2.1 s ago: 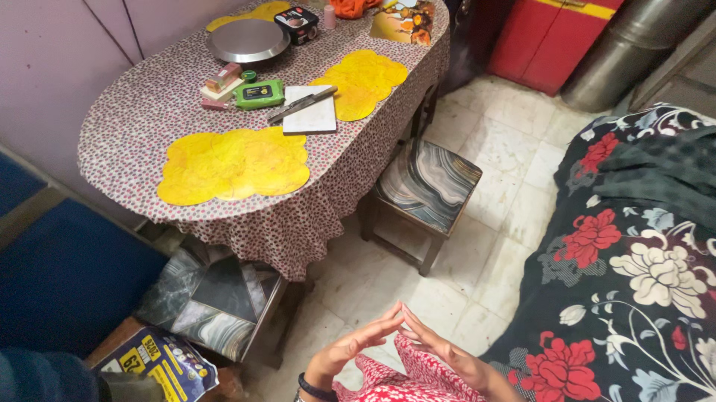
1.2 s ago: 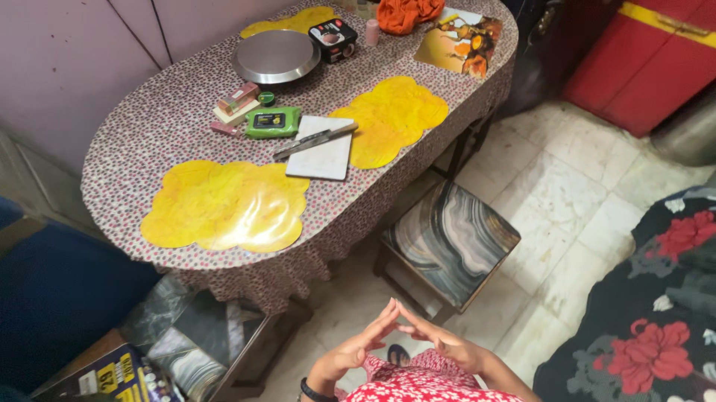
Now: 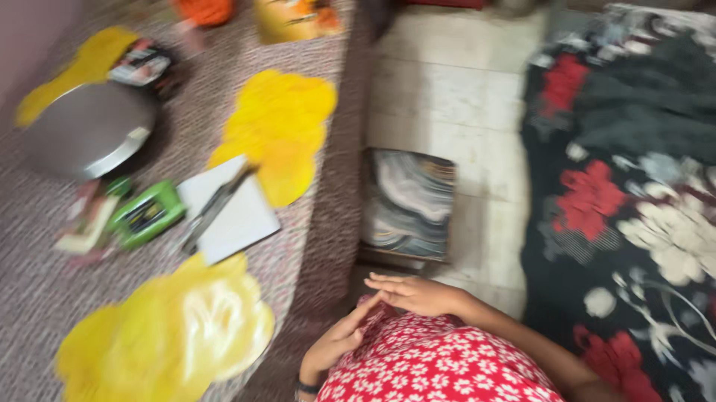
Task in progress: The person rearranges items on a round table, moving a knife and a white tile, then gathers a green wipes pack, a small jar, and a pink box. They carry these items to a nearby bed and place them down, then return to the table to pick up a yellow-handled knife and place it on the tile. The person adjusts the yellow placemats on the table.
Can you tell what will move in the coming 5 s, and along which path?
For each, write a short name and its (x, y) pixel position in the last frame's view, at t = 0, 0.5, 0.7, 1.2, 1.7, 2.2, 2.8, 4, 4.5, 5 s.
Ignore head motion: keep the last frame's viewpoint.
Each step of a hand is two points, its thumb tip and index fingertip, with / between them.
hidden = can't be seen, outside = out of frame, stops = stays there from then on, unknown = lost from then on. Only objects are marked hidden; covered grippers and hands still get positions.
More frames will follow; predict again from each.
white rectangular tile: (229, 210) (229, 210) (229, 210) (229, 210) (229, 210) (229, 210) (245, 150) (264, 149) (276, 159) (281, 162)
long yellow-handled knife: (219, 208) (219, 208) (219, 208) (219, 208) (219, 208) (219, 208) (219, 208) (252, 138) (265, 146) (272, 145)
small black-handled peeler knife: (208, 209) (208, 209) (208, 209) (208, 209) (208, 209) (208, 209) (208, 209) (227, 131) (239, 131) (240, 120)
left hand: (359, 335)/(377, 299) (297, 338)/(276, 317) (275, 324)/(241, 312) (262, 238)/(238, 242) (255, 205)/(269, 210) (252, 207)/(272, 206) (275, 185)/(265, 194) (256, 183)/(247, 184) (259, 187)/(241, 194) (277, 170)/(277, 177)
right hand: (384, 298)/(369, 282) (326, 322)/(315, 279) (315, 302)/(301, 256) (295, 207)/(277, 170) (281, 139)/(268, 111) (264, 125)/(259, 109) (266, 131)/(260, 112) (280, 114)/(290, 117) (298, 127)/(309, 124) (276, 135)/(271, 128)

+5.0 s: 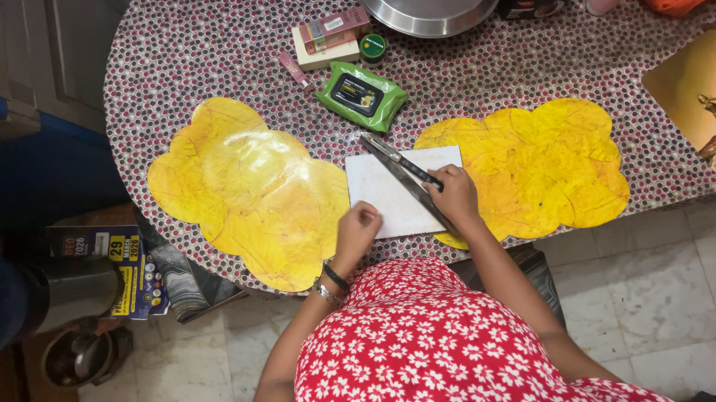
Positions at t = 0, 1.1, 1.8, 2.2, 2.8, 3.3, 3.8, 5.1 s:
long yellow-handled knife: (409, 186) (402, 183) (401, 191) (404, 189) (382, 200) stops
small black-handled peeler knife: (408, 165) (420, 172) (415, 184) (415, 185) (397, 193) stops
pink cosmetic box: (335, 28) (335, 28) (335, 28) (335, 28) (335, 28) (335, 28) (335, 28) (321, 19)
left hand: (381, 217)/(375, 214) (435, 226)/(436, 236) (411, 248)/(402, 257) (415, 236)/(408, 252) (329, 190)/(336, 189) (326, 223)/(328, 187) (279, 129)/(277, 101) (307, 63)/(293, 10)
right hand: (424, 185)/(429, 173) (435, 212)/(439, 207) (419, 219)/(421, 203) (423, 214)/(425, 198) (434, 205)/(440, 194) (383, 182)/(400, 142) (336, 145)/(353, 86) (340, 133)/(365, 75)

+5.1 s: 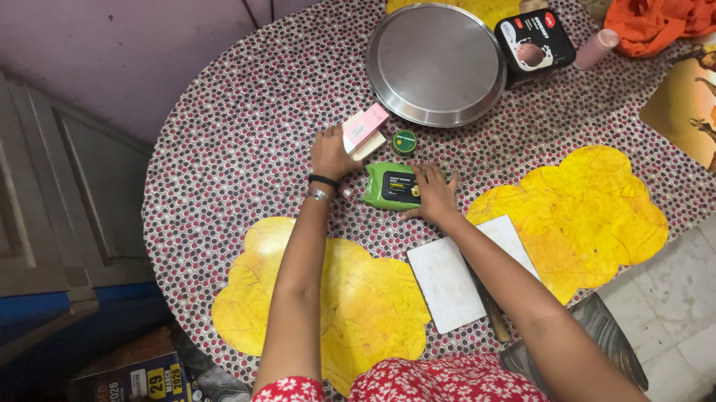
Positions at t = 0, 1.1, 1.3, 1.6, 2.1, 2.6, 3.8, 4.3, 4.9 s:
green wipes pack: (401, 186) (380, 244) (361, 280) (357, 289) (344, 310) (354, 297) stops
pink cosmetic box: (365, 126) (298, 319) (303, 320) (303, 329) (313, 328) stops
flat cream box: (365, 141) (307, 330) (310, 332) (310, 341) (320, 352) stops
small pink tube: (346, 192) (346, 192) (346, 192) (346, 192) (346, 192) (317, 186) (283, 271) stops
small green-lidded jar: (404, 142) (404, 142) (404, 142) (404, 142) (404, 142) (404, 142) (329, 253) (315, 250) (315, 250)
left hand: (360, 167)/(339, 125) (327, 341)/(279, 335) (333, 342)/(281, 335) (339, 349)/(276, 331) (332, 254)/(295, 231) (340, 193)/(317, 197) (275, 323)/(265, 316) (281, 346)/(270, 337) (414, 312)/(398, 294)
right hand: (402, 222)/(414, 165) (376, 271)/(401, 232) (357, 305)/(380, 264) (360, 320)/(377, 272) (357, 329)/(363, 287) (386, 227)/(403, 197) (331, 263)/(329, 233) (342, 257)/(332, 216) (494, 261)/(532, 244)

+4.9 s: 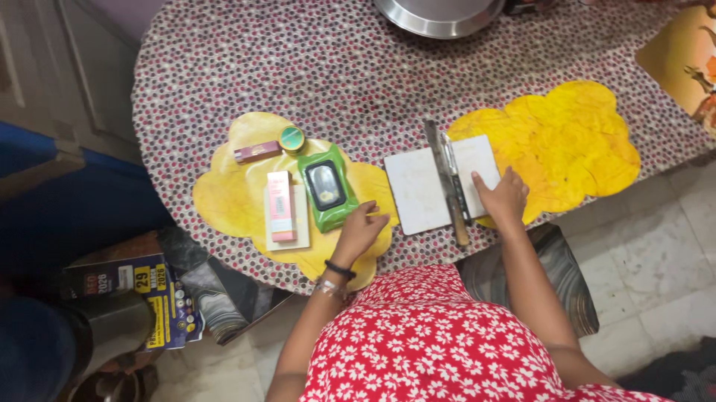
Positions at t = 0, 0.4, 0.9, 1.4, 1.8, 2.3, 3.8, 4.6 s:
white rectangular tile: (444, 184) (452, 184) (453, 189) (452, 188) (447, 181) (376, 111) outside outside
long yellow-handled knife: (446, 183) (449, 181) (448, 187) (448, 186) (442, 178) (373, 110) outside outside
small black-handled peeler knife: (455, 176) (456, 173) (458, 178) (457, 177) (453, 168) (384, 95) outside outside
left hand: (386, 215)/(374, 201) (410, 198)/(395, 211) (411, 196)/(388, 205) (414, 205)/(393, 205) (387, 199)/(382, 193) (326, 155)/(319, 148) (269, 40)/(256, 27) (201, 213)/(190, 204)
right hand: (472, 179)/(512, 167) (447, 208)/(509, 170) (448, 215)/(500, 176) (446, 215)/(499, 178) (444, 207)/(495, 169) (386, 141)/(430, 87) (301, 11)/outside (338, 59)/(344, 49)

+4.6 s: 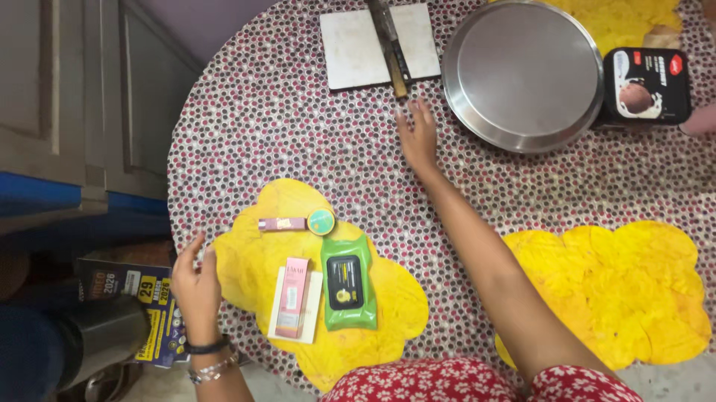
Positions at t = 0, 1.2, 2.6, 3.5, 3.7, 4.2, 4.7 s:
green wipes pack: (347, 284) (347, 284) (362, 299) (309, 344) (302, 339) (288, 384) (288, 384)
pink cosmetic box: (293, 297) (304, 294) (324, 293) (296, 312) (304, 301) (312, 306) (317, 322)
flat cream box: (295, 306) (308, 311) (327, 318) hidden hidden hidden hidden
small green-lidded jar: (321, 222) (321, 222) (321, 222) (321, 222) (321, 222) (321, 222) (315, 209)
left hand: (211, 251)/(203, 235) (311, 289)/(297, 288) (336, 297)/(323, 292) (310, 320)/(293, 316) (323, 309)/(301, 307) (319, 314)/(275, 298) (263, 229)/(256, 210)
right hand: (400, 114)/(408, 104) (382, 325)/(397, 293) (371, 275)/(377, 255) (331, 295)/(343, 269) (343, 287)/(351, 277) (347, 262)/(359, 243) (316, 229)/(320, 183)

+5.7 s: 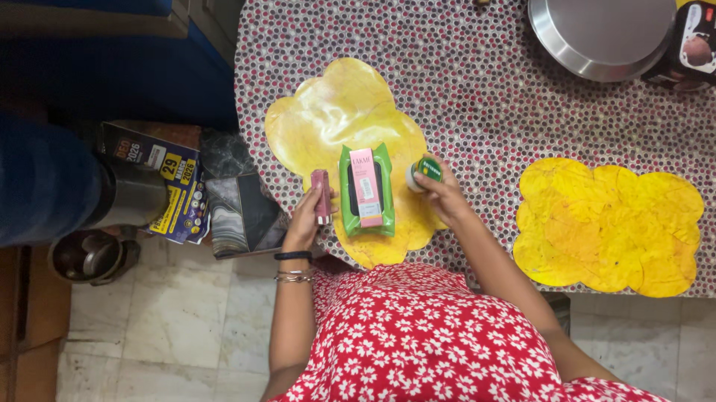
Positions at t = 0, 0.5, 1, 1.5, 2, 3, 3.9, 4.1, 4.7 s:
green wipes pack: (367, 190) (367, 190) (377, 194) (369, 203) (351, 210) (438, 238) (462, 343) (496, 400) outside
pink cosmetic box: (366, 186) (366, 186) (368, 191) (356, 211) (340, 219) (390, 230) (401, 283) (419, 323) outside
flat cream box: hidden hidden hidden hidden hidden (443, 212) (446, 251) (471, 290) outside
small pink tube: (321, 195) (333, 189) (343, 192) (331, 206) (317, 211) (374, 203) (387, 241) (403, 275) (462, 361)
small green-lidded jar: (425, 173) (404, 187) (392, 204) (380, 223) (366, 232) (399, 258) (407, 303) (421, 346) outside
left hand: (316, 183)/(329, 185) (329, 176)/(345, 182) (338, 179)/(354, 182) (329, 196)/(340, 184) (314, 203)/(327, 193) (391, 232)/(392, 186) (403, 278)/(413, 250) (416, 319)/(430, 283) outside/(487, 385)
right hand: (417, 179)/(425, 157) (410, 184)/(401, 181) (388, 195)/(384, 186) (369, 219)/(372, 210) (354, 226)/(358, 222) (397, 248)/(427, 221) (414, 300)/(433, 274) (430, 348)/(455, 319) outside

